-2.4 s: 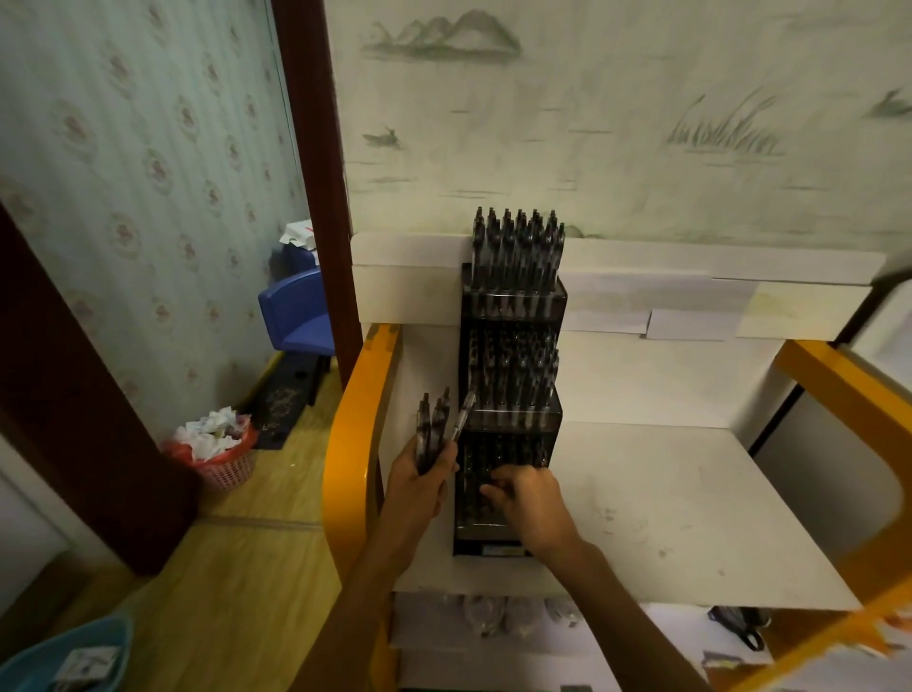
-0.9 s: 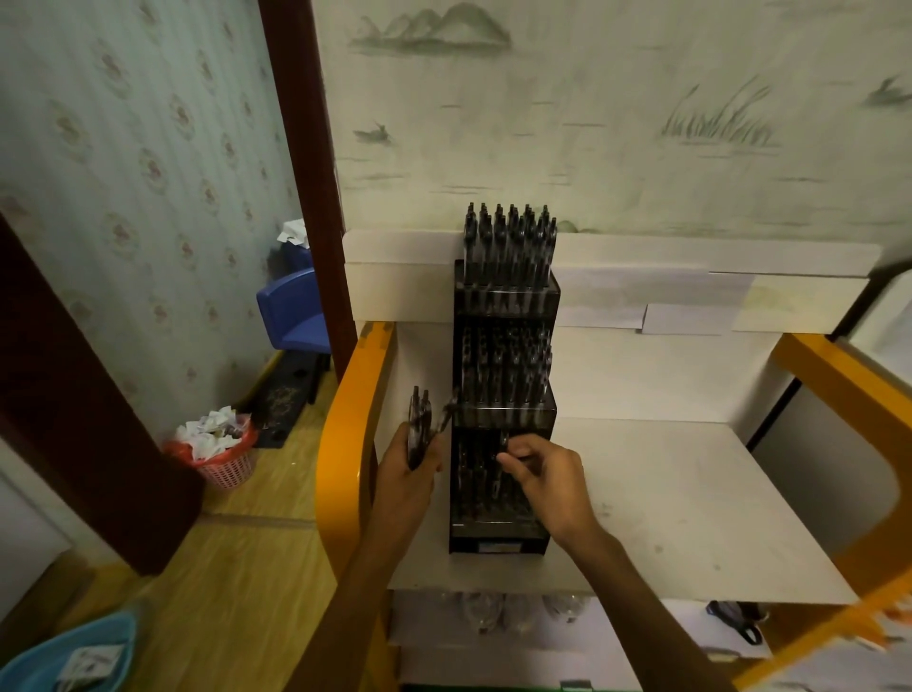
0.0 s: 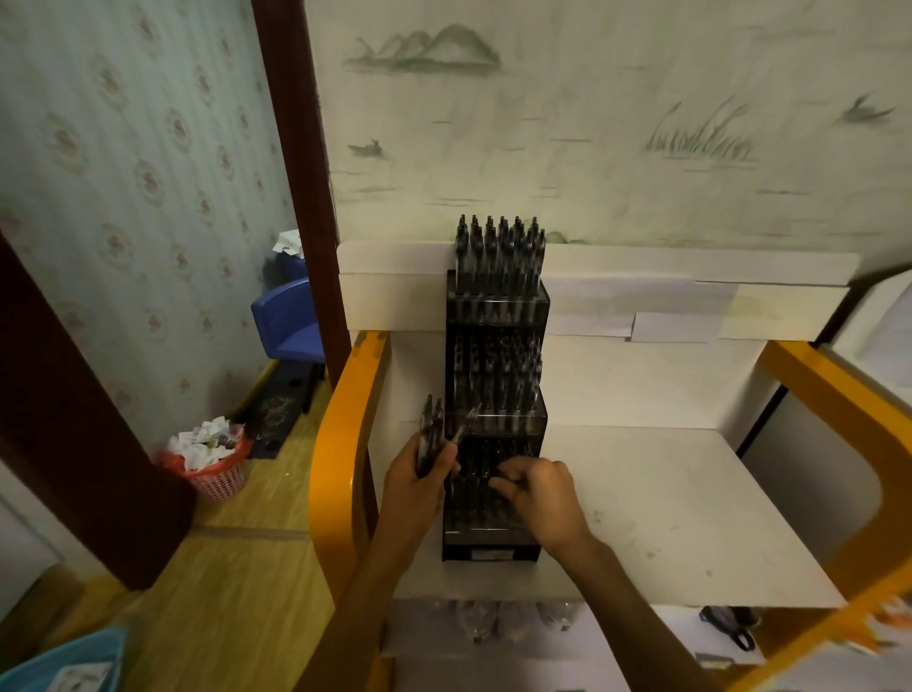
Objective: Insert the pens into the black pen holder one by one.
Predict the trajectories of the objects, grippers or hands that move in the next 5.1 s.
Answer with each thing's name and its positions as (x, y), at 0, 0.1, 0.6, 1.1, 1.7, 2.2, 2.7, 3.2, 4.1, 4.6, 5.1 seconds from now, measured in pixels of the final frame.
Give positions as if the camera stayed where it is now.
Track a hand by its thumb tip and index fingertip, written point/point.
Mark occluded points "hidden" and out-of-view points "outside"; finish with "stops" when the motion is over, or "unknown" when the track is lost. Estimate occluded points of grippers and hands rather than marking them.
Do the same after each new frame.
bunch of black pens: (430, 432) (431, 433) (446, 441) (423, 435) (430, 430) (451, 433) (459, 441) (432, 429) (442, 434) (453, 435) (467, 440)
black pen: (462, 431) (467, 430) (488, 439) (516, 456) (504, 485) (507, 490) hidden hidden hidden hidden hidden
black pen: hidden hidden hidden hidden hidden hidden (496, 431) (528, 457) (520, 487) (517, 494) hidden
left hand: (448, 444)/(453, 446) (453, 444)/(456, 446) (467, 444)/(473, 446) (438, 446)/(439, 454) (443, 438)/(452, 444) (459, 445)/(471, 449) (477, 448)/(484, 455) (441, 439)/(439, 450) (449, 444)/(452, 457) (460, 446)/(466, 451) (484, 450)/(488, 451)
right hand: (492, 478)/(494, 473) (495, 456)/(494, 448) (496, 431)/(491, 428) (527, 433)/(525, 427) (506, 475)/(504, 472) (507, 479)/(506, 466) (508, 426)/(500, 422) (538, 434)/(538, 433) (519, 475)/(517, 474) (519, 486)/(517, 486) (523, 438)/(519, 445)

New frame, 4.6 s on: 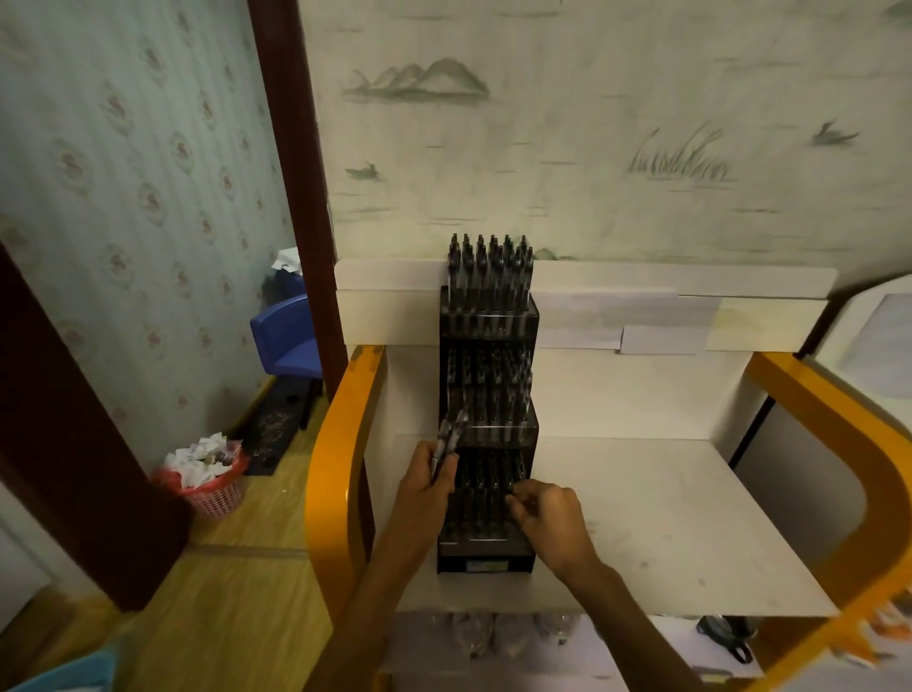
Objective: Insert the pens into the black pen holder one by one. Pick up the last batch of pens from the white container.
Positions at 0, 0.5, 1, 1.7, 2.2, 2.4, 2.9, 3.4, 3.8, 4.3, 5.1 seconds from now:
bunch of black pens: (446, 445) (459, 451) (474, 454) hidden hidden hidden hidden hidden hidden hidden hidden
black pen: hidden (485, 437) (506, 441) (529, 478) (526, 491) (524, 505) hidden hidden hidden hidden hidden
black pen: hidden hidden hidden (436, 438) (444, 435) (445, 436) (454, 449) (468, 468) (469, 485) (451, 498) (450, 517)
left hand: (453, 456)/(459, 461) (476, 459)/(481, 460) (486, 457)/(495, 464) (442, 441)/(449, 440) (446, 449)/(451, 448) (445, 451)/(450, 451) (449, 466)/(455, 463) (460, 480)/(467, 473) (439, 465)/(442, 443) (430, 466)/(434, 444) (427, 469)/(435, 449)
right hand: (512, 496)/(510, 496) (514, 448)/(510, 455) (520, 432)/(510, 430) (529, 466)/(532, 470) (528, 476)/(527, 479) (526, 494)/(523, 496) (528, 464)/(525, 458) (484, 451)/(483, 445) (468, 474)/(471, 466) (453, 485)/(455, 476) (451, 514)/(452, 513)

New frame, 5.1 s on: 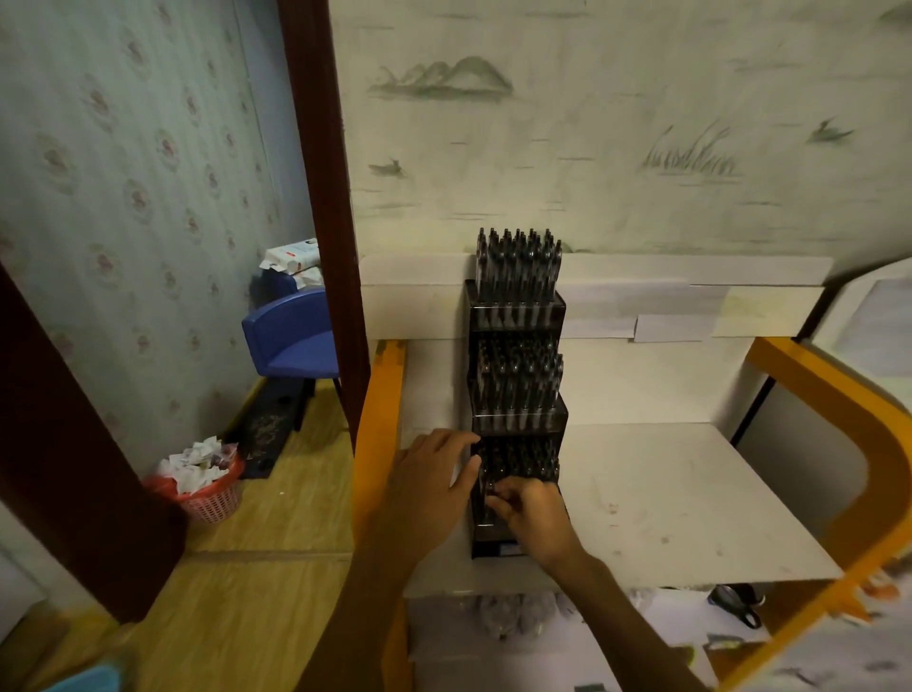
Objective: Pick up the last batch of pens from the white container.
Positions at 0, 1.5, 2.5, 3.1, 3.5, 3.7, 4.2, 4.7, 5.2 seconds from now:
left hand: (473, 454)/(477, 436) outside outside outside outside outside outside outside outside
right hand: (489, 499)/(490, 498) outside outside outside outside outside outside outside outside

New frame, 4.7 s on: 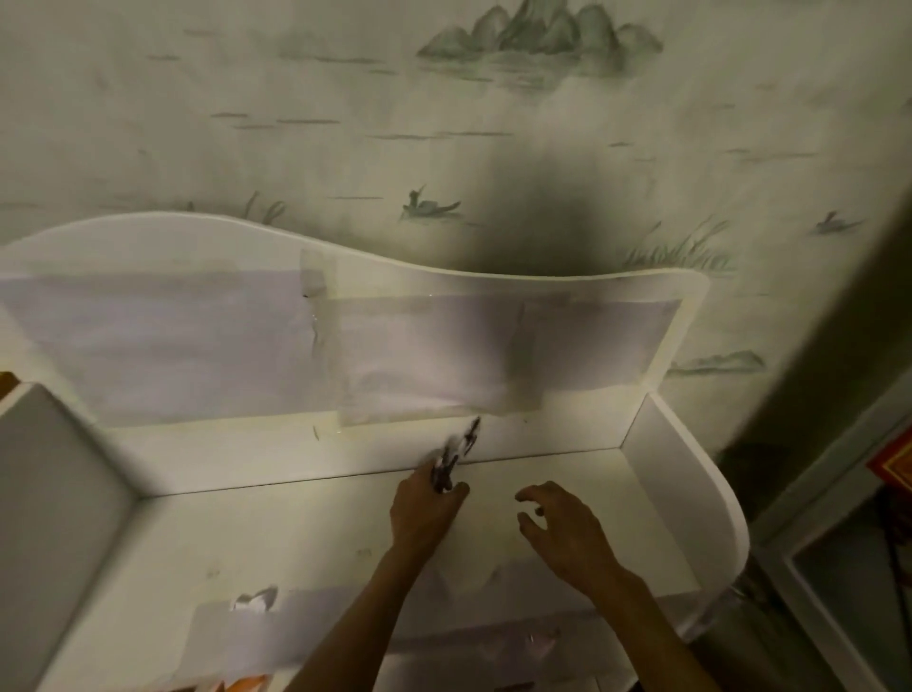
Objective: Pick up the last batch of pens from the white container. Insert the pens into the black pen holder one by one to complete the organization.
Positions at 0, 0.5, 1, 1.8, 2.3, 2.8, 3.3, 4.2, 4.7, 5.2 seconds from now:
bunch of black pens: (450, 461) (392, 477) (374, 453) outside outside outside outside outside outside outside
left hand: (462, 481)/(450, 475) (410, 471)/(408, 460) (390, 472)/(383, 483) outside outside outside outside outside outside outside
right hand: (517, 512)/(515, 493) (503, 516)/(500, 500) (456, 489)/(450, 470) outside outside outside outside outside outside outside

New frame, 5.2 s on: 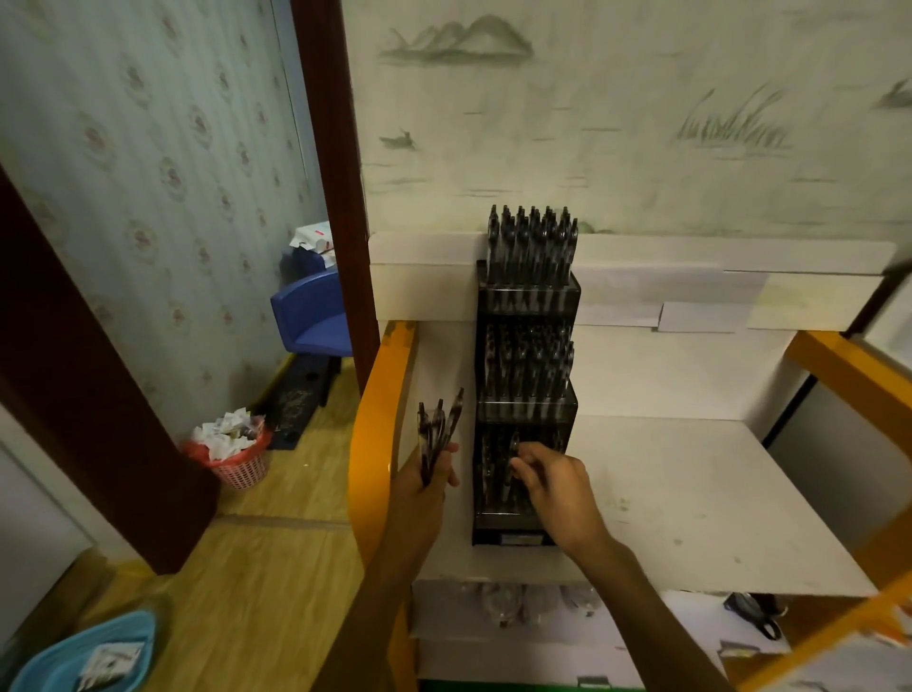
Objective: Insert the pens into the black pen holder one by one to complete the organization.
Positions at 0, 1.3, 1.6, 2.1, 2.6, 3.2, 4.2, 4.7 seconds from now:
bunch of black pens: (435, 437) (459, 447) (476, 451) (448, 441) (445, 443) (455, 447) hidden hidden
black pen: hidden hidden (509, 438) (530, 458) (523, 471) (523, 490) hidden hidden
black pen: hidden hidden hidden hidden hidden hidden (536, 447) (543, 466)
left hand: (441, 450)/(457, 447) (472, 461)/(478, 464) (489, 466)/(496, 457) (459, 451)/(462, 460) (457, 450)/(463, 450) (466, 456)/(475, 462) (468, 450)/(487, 459) (468, 451)/(474, 464)
right hand: (516, 456)/(512, 449) (511, 448)/(504, 439) (522, 430)/(511, 426) (539, 438)/(537, 431) (527, 454)/(524, 444) (524, 486)/(518, 485) (564, 421)/(556, 419) (547, 452)/(544, 445)

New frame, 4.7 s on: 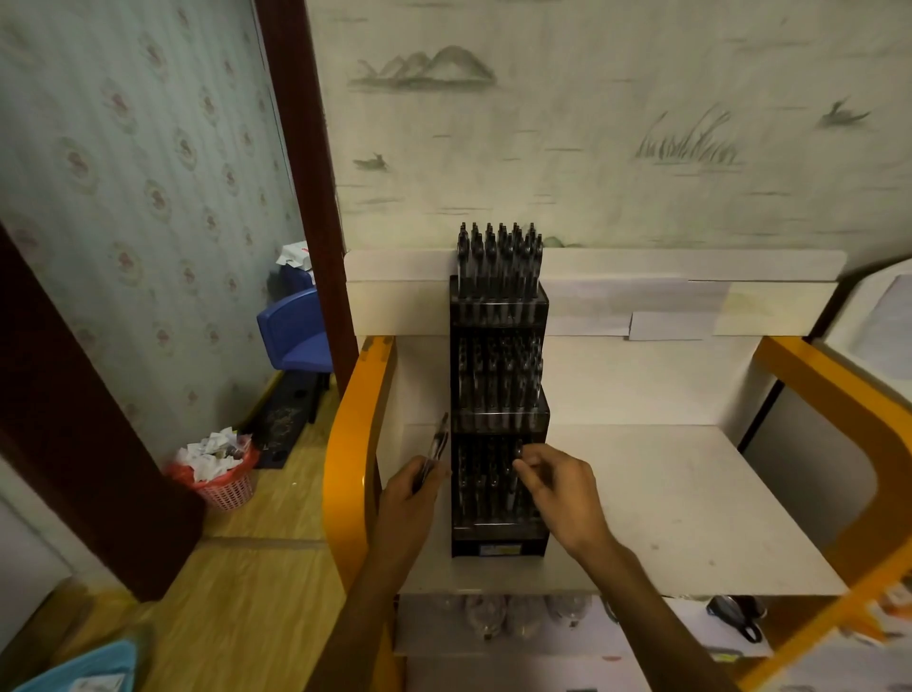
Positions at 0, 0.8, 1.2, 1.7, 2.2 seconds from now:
black pen: (516, 475) (511, 500) hidden hidden hidden
black pen: (433, 451) (444, 455) (470, 449) (501, 447) (531, 475)
left hand: (441, 463)/(448, 475) (452, 463)/(465, 474) (475, 460)/(491, 472) (506, 474)/(505, 485) (472, 451)/(466, 435)
right hand: (519, 461)/(517, 454) (512, 494)/(508, 497) (506, 454)/(501, 444) (515, 437)/(510, 431) (532, 458)/(535, 452)

